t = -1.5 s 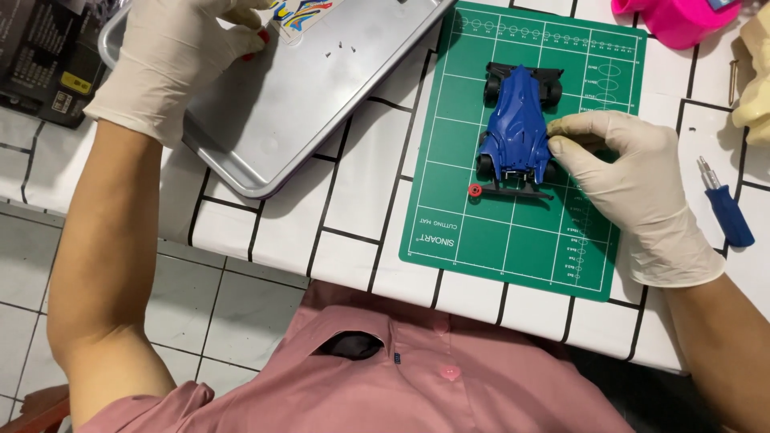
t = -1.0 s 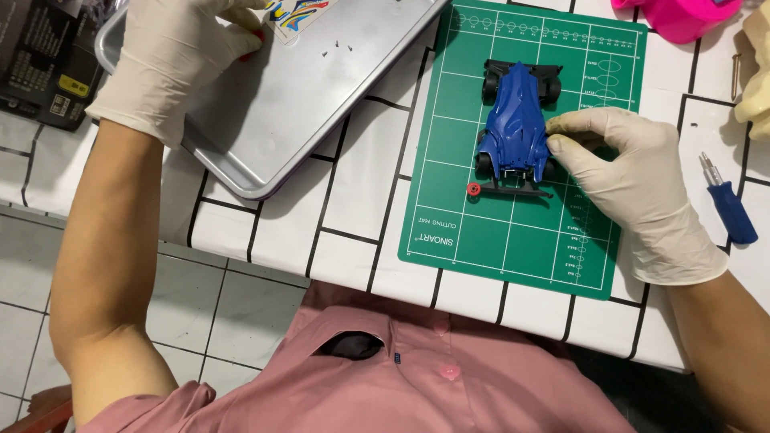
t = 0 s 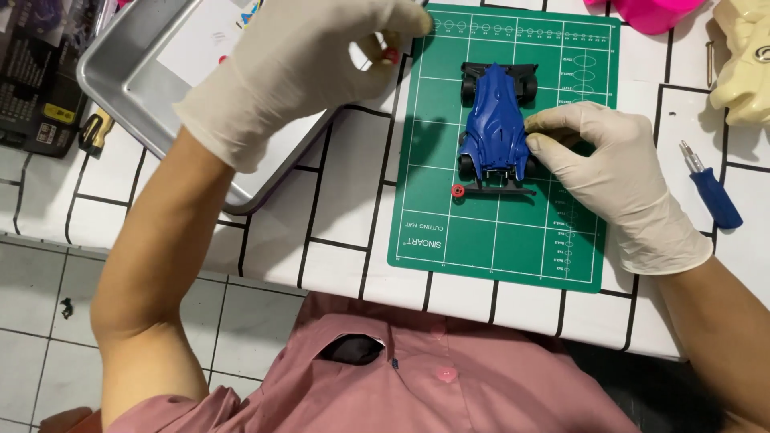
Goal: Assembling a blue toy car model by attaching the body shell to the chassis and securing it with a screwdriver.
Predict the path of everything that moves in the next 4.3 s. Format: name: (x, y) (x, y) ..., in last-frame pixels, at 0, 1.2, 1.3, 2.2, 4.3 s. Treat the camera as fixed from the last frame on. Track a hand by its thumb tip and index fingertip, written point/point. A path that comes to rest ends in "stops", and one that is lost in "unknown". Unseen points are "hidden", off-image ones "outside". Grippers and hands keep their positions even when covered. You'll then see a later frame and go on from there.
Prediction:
red roller wheel: (390, 55) (464, 64) stops
left hand: (384, 47)/(412, 41) (459, 66)/(486, 48) (459, 67)/(490, 43) (452, 68)/(489, 48) (212, 47)/(243, 30)

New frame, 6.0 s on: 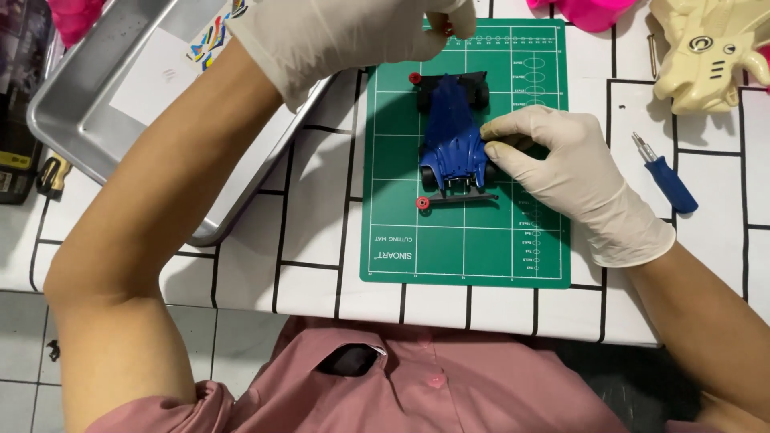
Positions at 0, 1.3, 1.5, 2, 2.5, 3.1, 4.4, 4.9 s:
red roller wheel: (448, 28) (485, 70) (484, 70) (484, 73) (484, 74) hidden (484, 73) (485, 70)
left hand: (449, 31)/(464, 37) (479, 67)/(510, 57) (478, 67)/(508, 59) (483, 67)/(498, 73) (481, 75)/(501, 74) (481, 80)/(495, 74) (509, 54)/(497, 73) unknown

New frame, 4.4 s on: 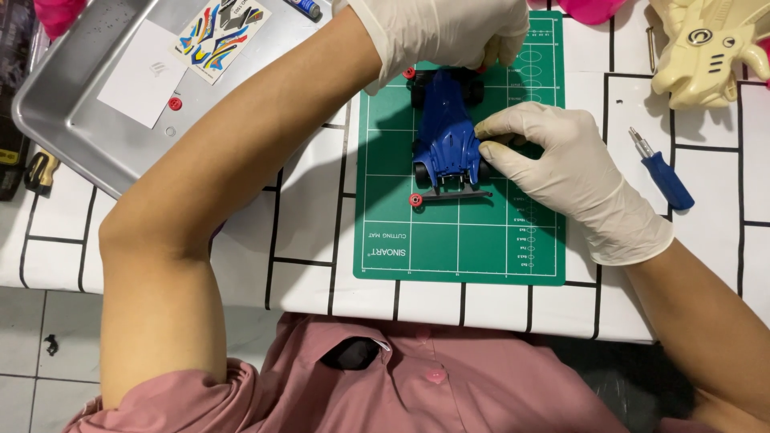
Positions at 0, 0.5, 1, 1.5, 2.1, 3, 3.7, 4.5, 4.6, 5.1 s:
red roller wheel: (174, 103) (174, 103) (174, 103) (178, 101) (165, 84) hidden hidden hidden hidden hidden
right hand: (483, 144)/(477, 131) (482, 144)/(478, 130) (485, 141)/(479, 128) (484, 143)/(479, 130) (485, 144)/(479, 128) (495, 144)/(485, 128) (499, 147)/(487, 131) (491, 148)/(487, 131) (510, 148)/(492, 129) (504, 148)/(489, 133)

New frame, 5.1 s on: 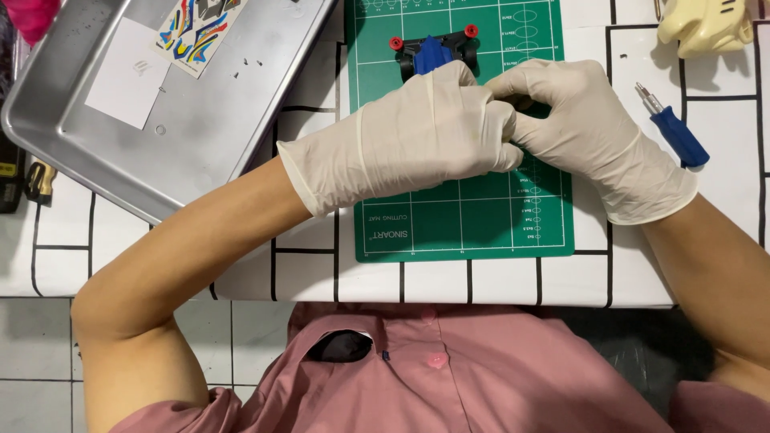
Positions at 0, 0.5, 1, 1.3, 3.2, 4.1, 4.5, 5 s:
blue-handled screwdriver: (675, 130) (675, 130) (675, 130) (675, 130) (675, 130) (667, 120) (664, 116) (611, 93)
left hand: (493, 118)/(483, 148) (501, 122)/(480, 154) (495, 121)/(477, 156) (496, 127)/(476, 156) (136, 53)/(129, 2) (148, 85)/(160, 78) (239, 57)/(250, 64) (435, 126)/(447, 130)
right hand: (497, 115)/(481, 100) (505, 117)/(482, 102) (505, 115)/(481, 100) (498, 114)/(480, 98) (491, 104)/(479, 80) (545, 86)/(539, 71) (657, 131)/(668, 109) (594, 100)/(570, 69)

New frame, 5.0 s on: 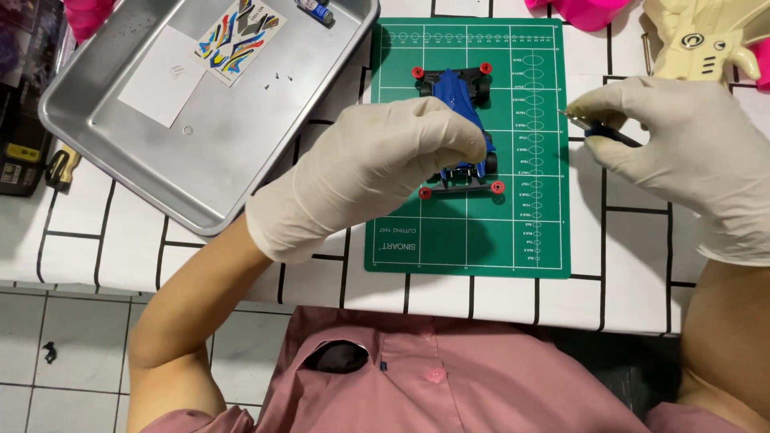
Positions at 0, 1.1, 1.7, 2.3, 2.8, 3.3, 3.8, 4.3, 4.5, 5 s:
blue-handled screwdriver: (611, 135) (523, 159) (524, 161) (518, 160) (516, 157) (518, 160) (519, 161) (524, 164) (541, 157) (559, 128)
left hand: (462, 148)/(474, 152) (460, 142)/(465, 125) (464, 148)/(469, 127) (462, 145)/(462, 135) (469, 152)/(466, 121) (466, 149)/(466, 132) stops
right hand: (594, 140)/(574, 111) (505, 157)/(504, 139) (506, 158)/(506, 140) (504, 155)/(500, 142) (508, 157)/(508, 138) (510, 152)/(508, 139) (511, 152)/(508, 142) (521, 147)/(504, 138) (528, 152)/(527, 129) (558, 138)/(598, 81)

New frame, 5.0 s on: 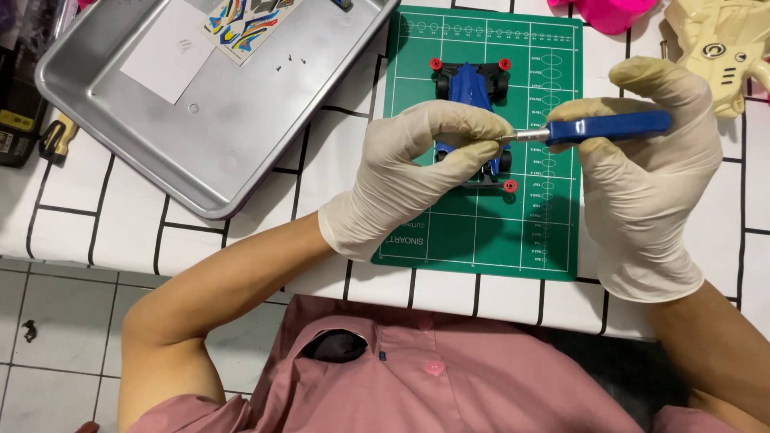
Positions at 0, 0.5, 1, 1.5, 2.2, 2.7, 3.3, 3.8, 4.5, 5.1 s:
blue-handled screwdriver: (590, 127) (610, 118) (622, 125) (568, 154) (553, 163) (549, 164) (545, 166) (545, 171) (535, 183) (532, 183)
tiny metal screw: hidden (504, 137) (524, 155) (519, 178) (510, 184) stops
left hand: (499, 144)/(497, 128) (501, 160)/(500, 120) (502, 163)/(507, 135) (482, 213)/(510, 149) (486, 193)/(504, 148) (487, 182)/(504, 155) stops
right hand: (585, 138)/(630, 82) (608, 128)/(653, 79) (611, 135)/(668, 55) (555, 170)/(565, 118) (541, 168)/(542, 133) (534, 173)/(540, 132) (541, 172)/(540, 143) (551, 176)/(541, 139) (534, 172)/(539, 159) (538, 176)/(540, 162)

